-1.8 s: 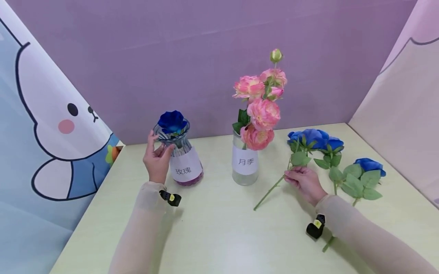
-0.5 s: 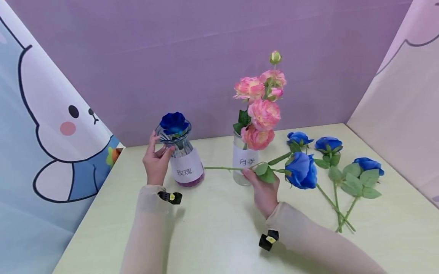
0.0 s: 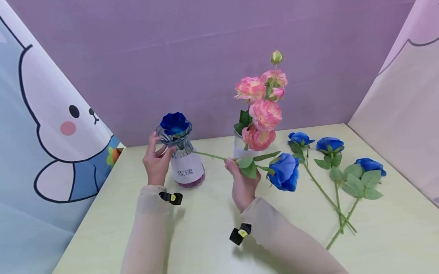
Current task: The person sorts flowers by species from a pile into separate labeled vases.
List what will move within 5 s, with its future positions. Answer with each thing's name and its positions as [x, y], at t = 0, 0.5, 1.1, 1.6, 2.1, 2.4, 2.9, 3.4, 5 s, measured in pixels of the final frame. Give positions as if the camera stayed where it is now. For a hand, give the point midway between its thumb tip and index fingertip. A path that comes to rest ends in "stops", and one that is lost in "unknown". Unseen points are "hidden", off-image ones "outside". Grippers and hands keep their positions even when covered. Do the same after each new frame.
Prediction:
blue rose with leafy stem: [259, 167] [270, 153] [237, 108] [195, 87] [178, 94] [181, 105] [185, 110] [182, 123] [182, 123]
right hand: [231, 157] [238, 139] [208, 124] [185, 113] [175, 117] [176, 129] [179, 131] [188, 145] [309, 167]

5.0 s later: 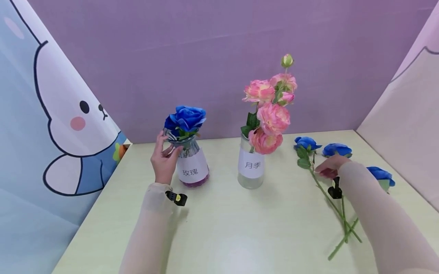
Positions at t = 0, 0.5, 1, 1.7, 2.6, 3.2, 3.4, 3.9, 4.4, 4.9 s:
blue rose with leafy stem: [308, 161] [308, 161] [309, 162] [325, 157] [311, 181] [297, 184] [295, 184] [305, 177] [307, 169] [307, 143]
right hand: [315, 173] [313, 177] [311, 180] [306, 170] [274, 175] [261, 170] [261, 167] [267, 153] [267, 142] [253, 121]

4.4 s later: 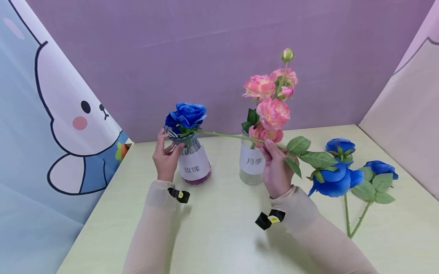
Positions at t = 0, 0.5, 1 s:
blue rose with leafy stem: [309, 162] [310, 135] [253, 63]
right hand: [268, 137] [254, 116] [221, 90]

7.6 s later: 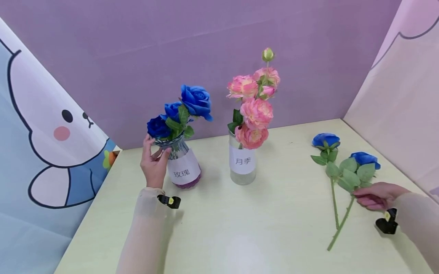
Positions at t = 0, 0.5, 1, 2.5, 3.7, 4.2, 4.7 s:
blue rose with leafy stem: [359, 178] [366, 166] [372, 155] [312, 177] [285, 167] [278, 141] [207, 77]

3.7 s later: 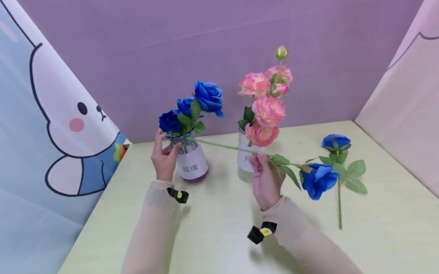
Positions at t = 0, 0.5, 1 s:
blue rose with leafy stem: [295, 165] [289, 139] [220, 73]
right hand: [260, 152] [251, 129] [203, 92]

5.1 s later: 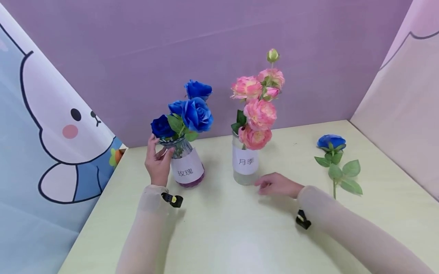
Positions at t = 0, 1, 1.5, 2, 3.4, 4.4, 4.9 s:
blue rose with leafy stem: [333, 159] [333, 159] [331, 157] [330, 155] [299, 173] [280, 159] [261, 115]
right hand: [255, 190] [338, 186] unknown

